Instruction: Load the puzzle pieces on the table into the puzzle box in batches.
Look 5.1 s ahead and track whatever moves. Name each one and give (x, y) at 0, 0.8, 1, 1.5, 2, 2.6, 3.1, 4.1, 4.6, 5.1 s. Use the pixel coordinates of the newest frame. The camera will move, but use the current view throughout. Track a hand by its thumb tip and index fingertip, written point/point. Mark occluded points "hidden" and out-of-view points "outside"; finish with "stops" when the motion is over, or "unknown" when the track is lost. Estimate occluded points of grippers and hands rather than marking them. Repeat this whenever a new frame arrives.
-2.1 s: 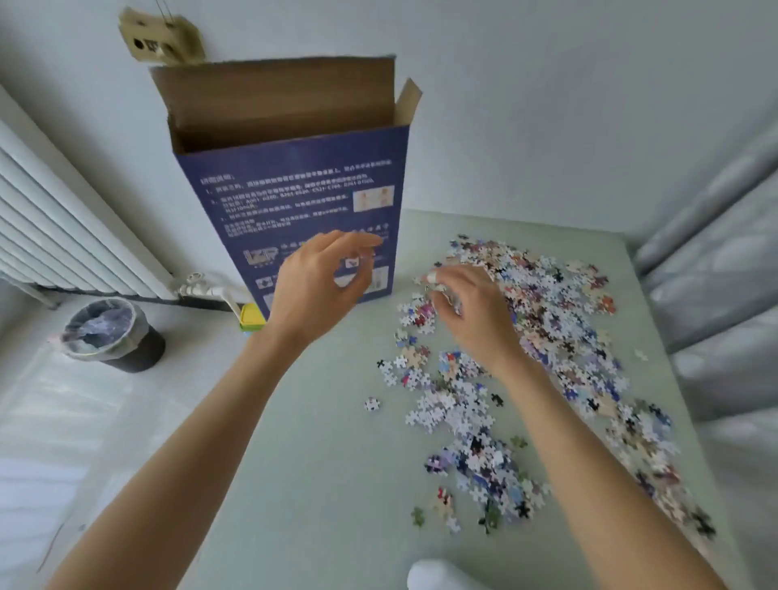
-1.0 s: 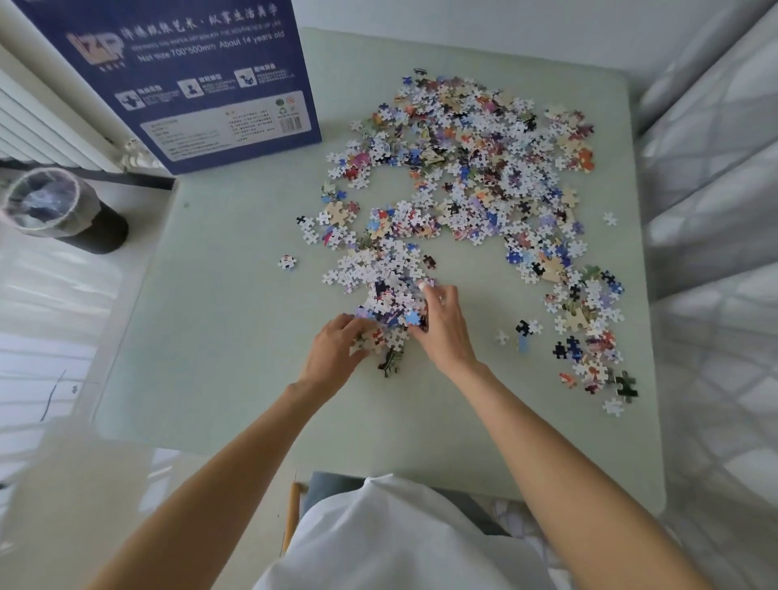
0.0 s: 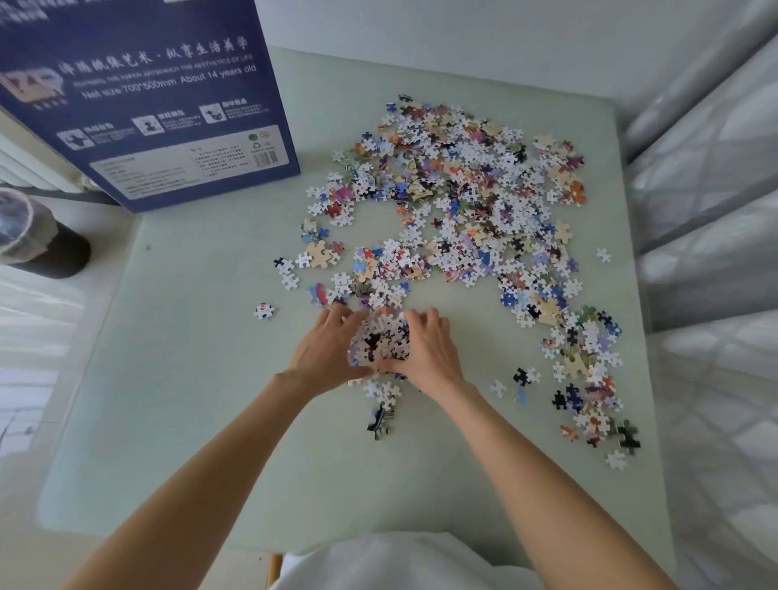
handful of puzzle pieces: (371, 341) (373, 343) (371, 338) (363, 336) (315, 330) outside outside hidden hidden hidden
handful of puzzle pieces: (394, 338) (397, 338) (398, 333) (413, 332) (430, 325) outside outside hidden hidden hidden
left hand: (377, 367)/(370, 301) (385, 357)/(378, 323) (383, 347)/(375, 326) (368, 339)/(364, 328) (315, 335)/(305, 340) outside outside outside (75, 47)/(98, 19) (300, 347)/(294, 308)
right hand: (374, 361)/(405, 323) (380, 358)/(402, 328) (382, 350)/(397, 325) (400, 335)/(416, 330) (410, 329)/(425, 311) outside outside outside (225, 117)/(222, 107) (377, 418)/(382, 365)

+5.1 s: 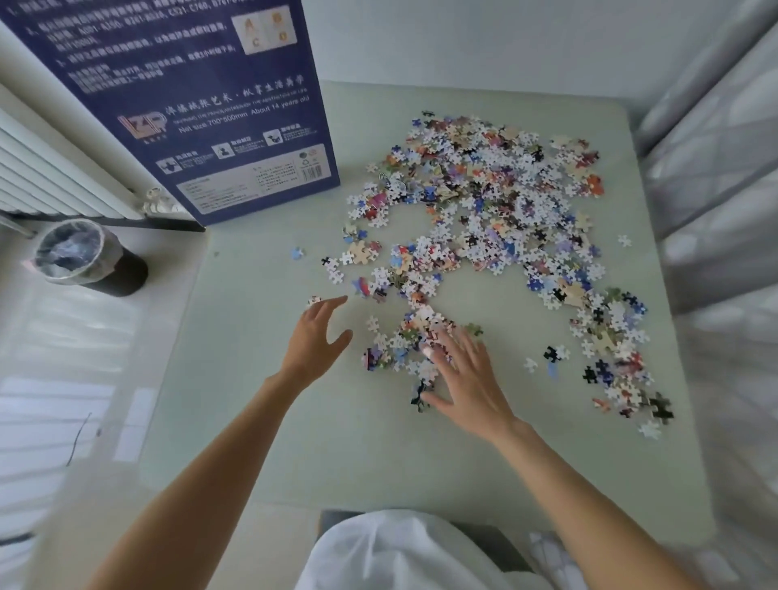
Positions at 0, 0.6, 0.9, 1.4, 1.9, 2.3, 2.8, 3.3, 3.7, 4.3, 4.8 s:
handful of puzzle pieces: hidden hidden hidden hidden (420, 303) (416, 305) (423, 303) (402, 300) (384, 303) (329, 246) outside
handful of puzzle pieces: hidden hidden hidden hidden (439, 297) (435, 296) (443, 302) (425, 296) (436, 294) (414, 245) outside
left hand: (350, 330)/(343, 297) (385, 284)/(367, 254) (439, 318)/(417, 269) (436, 310)/(415, 257) (432, 335)/(423, 257) (424, 320)/(419, 272) (431, 314)/(421, 278) (411, 304)/(405, 281) (393, 308)/(389, 284) (338, 248)/(332, 233) outside
right hand: (420, 391)/(422, 345) (424, 306)/(424, 293) (489, 332)/(516, 304) (470, 281)/(476, 258) (433, 322)/(433, 261) (430, 322)/(440, 272) (430, 318)/(441, 275) (424, 307)/(426, 273) (427, 300)/(430, 275) (402, 253)/(410, 225) outside

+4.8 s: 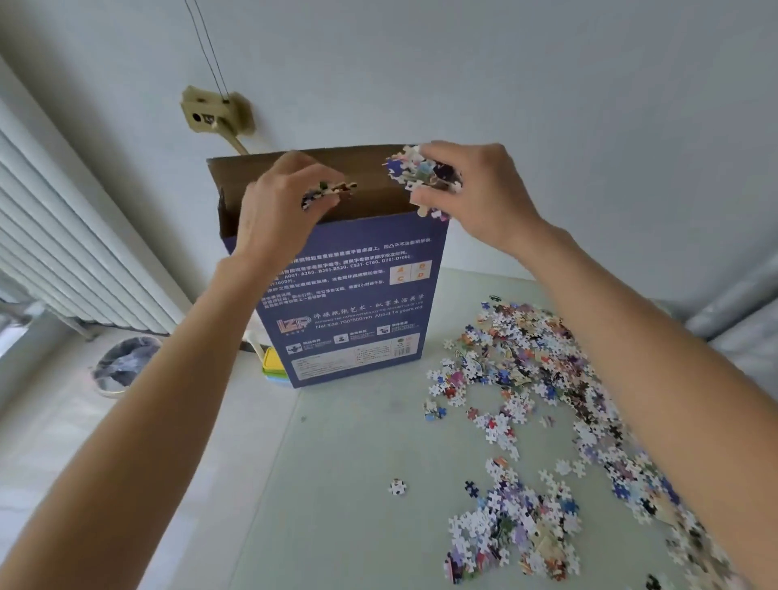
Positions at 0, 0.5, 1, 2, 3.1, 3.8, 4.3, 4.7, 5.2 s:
handful of puzzle pieces: (421, 174) (348, 192) (360, 189) hidden hidden hidden hidden hidden hidden
handful of puzzle pieces: hidden hidden hidden hidden (486, 524) (491, 519) (487, 519) (456, 505) (432, 469)
handful of puzzle pieces: hidden hidden hidden hidden (500, 511) (514, 516) (523, 517) (514, 521) (537, 492)
left hand: (337, 194)/(342, 178) (314, 207)/(321, 206) (314, 215)/(324, 210) (385, 550)/(373, 510) (509, 571)/(475, 485) (504, 545)/(490, 499) (495, 529)/(490, 505) (469, 518)/(462, 496) (443, 472)/(446, 459)
right hand: (411, 190)/(413, 159) (340, 199)/(340, 181) (327, 189)/(341, 191) (515, 531)/(512, 506) (503, 555)/(479, 462) (510, 539)/(508, 502) (517, 533)/(513, 496) (503, 542)/(506, 512) (517, 500)/(520, 471)

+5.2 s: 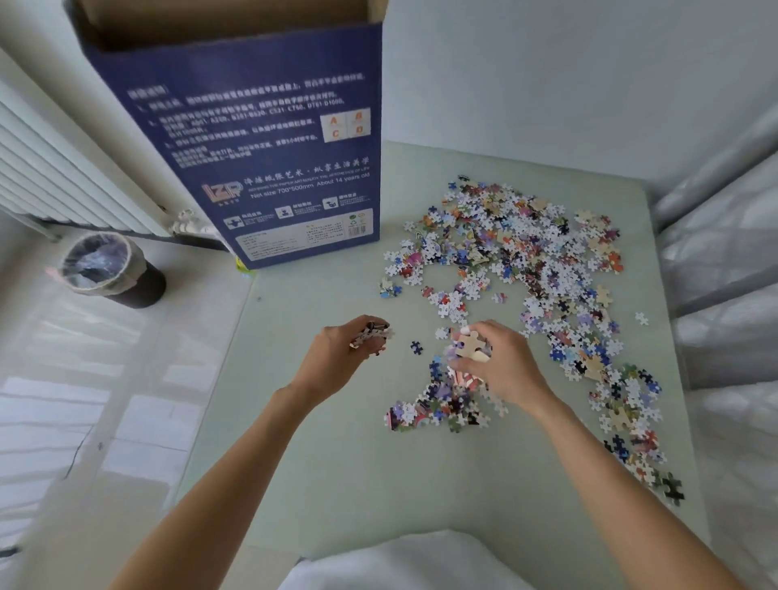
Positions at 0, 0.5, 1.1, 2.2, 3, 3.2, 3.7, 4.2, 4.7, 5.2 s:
blue cardboard puzzle box: (261, 128) (261, 128) (263, 102) (284, 119) (282, 161) (281, 167) (280, 162) (296, 158) (279, 170) (275, 182)
handful of puzzle pieces: (371, 335) outside outside outside hidden hidden hidden hidden hidden hidden
handful of puzzle pieces: (469, 353) outside outside outside (279, 36) (292, 37) hidden hidden hidden hidden
left hand: (381, 337)/(386, 326) outside outside outside (239, 80)/(246, 77) (228, 92)/(237, 86) (213, 86)/(227, 68) (231, 82)/(247, 64) (213, 89)/(229, 68) (242, 111)/(247, 84)
right hand: (450, 360)/(457, 336) outside (320, 3)/outside outside (274, 60)/(250, 18) (259, 55)/(265, 46) (279, 44)/(275, 41) (319, 60)/(319, 57) (303, 64)/(299, 58) (321, 79)/(308, 48)

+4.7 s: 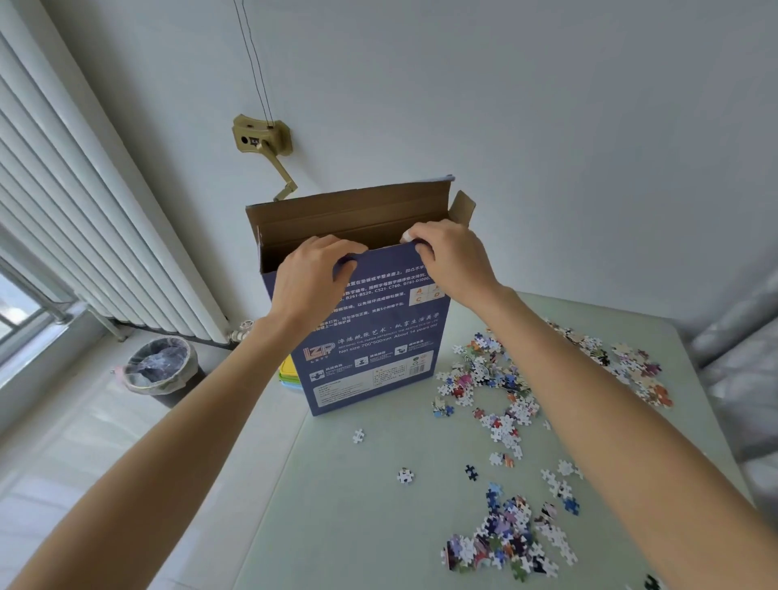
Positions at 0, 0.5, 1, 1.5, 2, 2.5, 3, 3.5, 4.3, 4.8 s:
blue cardboard puzzle box: (362, 302) (363, 341) stops
handful of puzzle pieces: hidden hidden hidden hidden hidden hidden hidden hidden (534, 540) (535, 518)
handful of puzzle pieces: hidden hidden hidden hidden hidden hidden hidden hidden (561, 544) (575, 528)
left hand: (351, 255)/(363, 243) (380, 274)/(385, 257) (394, 454)/(366, 423) (434, 464)/(407, 431) (532, 512)/(516, 474) (552, 546)/(544, 504) (558, 560)/(544, 512) (524, 545)/(524, 514) (552, 577)/(525, 496) (550, 523)/(535, 503)
right hand: (412, 241)/(407, 236) (429, 253)/(421, 234) (496, 466)/(494, 435) (438, 404)/(433, 383) (555, 529)/(544, 514) outside (580, 552)/(573, 524) (627, 520)/(634, 504) (548, 561)/(568, 508) (560, 536)/(578, 512)

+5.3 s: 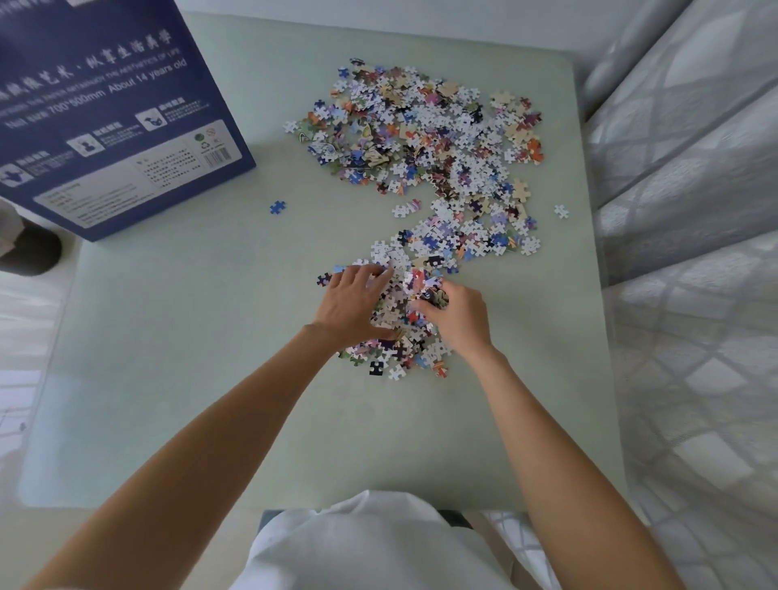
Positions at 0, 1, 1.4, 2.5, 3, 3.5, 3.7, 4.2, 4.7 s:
handful of puzzle pieces: (384, 307) (358, 283) (339, 263) outside hidden hidden hidden hidden hidden
handful of puzzle pieces: (428, 291) (431, 287) (432, 278) outside outside hidden hidden hidden hidden
left hand: (398, 334)/(394, 264) (353, 280)/(361, 271) (352, 269)/(359, 255) outside outside outside (80, 216)/(84, 193) (199, 279)/(176, 245) (364, 260)/(369, 249)
right hand: (412, 299)/(443, 306) (417, 293)/(436, 287) (415, 288)/(434, 273) outside outside outside (225, 191)/(216, 181) (286, 242)/(290, 208) (437, 244)/(444, 219)

